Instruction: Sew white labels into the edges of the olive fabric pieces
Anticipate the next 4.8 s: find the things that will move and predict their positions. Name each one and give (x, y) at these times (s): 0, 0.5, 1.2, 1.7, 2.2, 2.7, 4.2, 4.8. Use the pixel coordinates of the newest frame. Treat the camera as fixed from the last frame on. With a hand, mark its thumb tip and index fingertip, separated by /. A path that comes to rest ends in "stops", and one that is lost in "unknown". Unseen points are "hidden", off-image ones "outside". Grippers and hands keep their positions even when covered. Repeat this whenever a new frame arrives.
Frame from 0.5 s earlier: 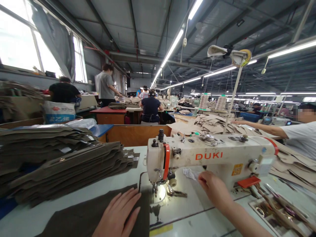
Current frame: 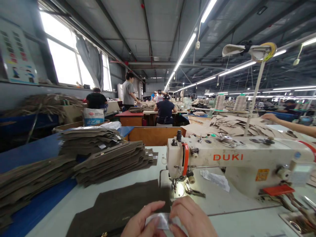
olive fabric piece: (123, 209) (123, 209) (121, 208) (122, 205) (123, 203) (123, 203) (131, 198) (132, 196)
white label: (159, 221) (156, 215) (165, 201) (167, 202) (169, 202) (169, 202) (156, 192) (156, 190)
right hand: (170, 224)/(169, 219) (168, 207)/(171, 213) (170, 230)/(166, 222) (168, 235)/(166, 226) (168, 229)/(165, 225) (166, 231)/(165, 226) (180, 200)/(176, 201) (180, 198)/(177, 200)

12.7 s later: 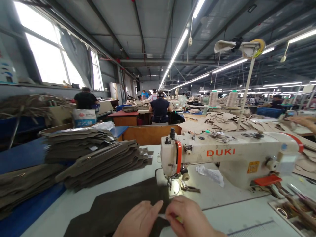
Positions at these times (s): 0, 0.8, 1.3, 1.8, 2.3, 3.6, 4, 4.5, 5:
olive fabric piece: (118, 209) (118, 210) (121, 204) (122, 201) (121, 203) (131, 193) stops
white label: (163, 216) (163, 203) (167, 199) (167, 199) (166, 199) (151, 191) (151, 189) (151, 189) (152, 186)
left hand: (148, 213)/(159, 204) (161, 211)/(162, 212) (159, 206)/(166, 207) (158, 203)/(167, 205) (158, 210)/(168, 205) (168, 209)/(172, 193) (168, 206)/(172, 190) (170, 205)/(172, 190) (169, 200)/(172, 188)
right hand: (173, 217)/(168, 221) outside/(162, 223) (165, 229)/(162, 221) (165, 226)/(162, 222) (165, 230)/(164, 226) (176, 195)/(173, 196) (176, 194)/(174, 198) (177, 195)/(173, 197) (176, 195)/(174, 195)

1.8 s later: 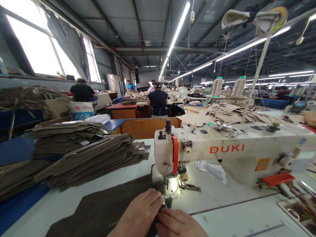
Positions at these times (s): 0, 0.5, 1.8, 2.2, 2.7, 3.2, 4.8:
olive fabric piece: (109, 205) (107, 208) (119, 195) (121, 191) (120, 194) (120, 193) (68, 137)
white label: (162, 199) (162, 200) (144, 190) (145, 188) (145, 188) (145, 185) (108, 130)
left hand: (152, 203)/(163, 205) (152, 211)/(163, 206) (163, 210)/(168, 193) (164, 206)/(168, 190) (165, 206)/(169, 189) (165, 200)/(168, 186) (94, 144)/(96, 137)
right hand: (158, 232)/(156, 226) (158, 236)/(158, 231) (172, 195)/(169, 196) (173, 193)/(171, 198) (173, 194)/(170, 196) (173, 194)/(170, 195) unknown

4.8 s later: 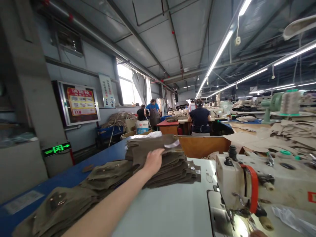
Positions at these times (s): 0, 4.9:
left hand: (164, 154)/(164, 149) outside

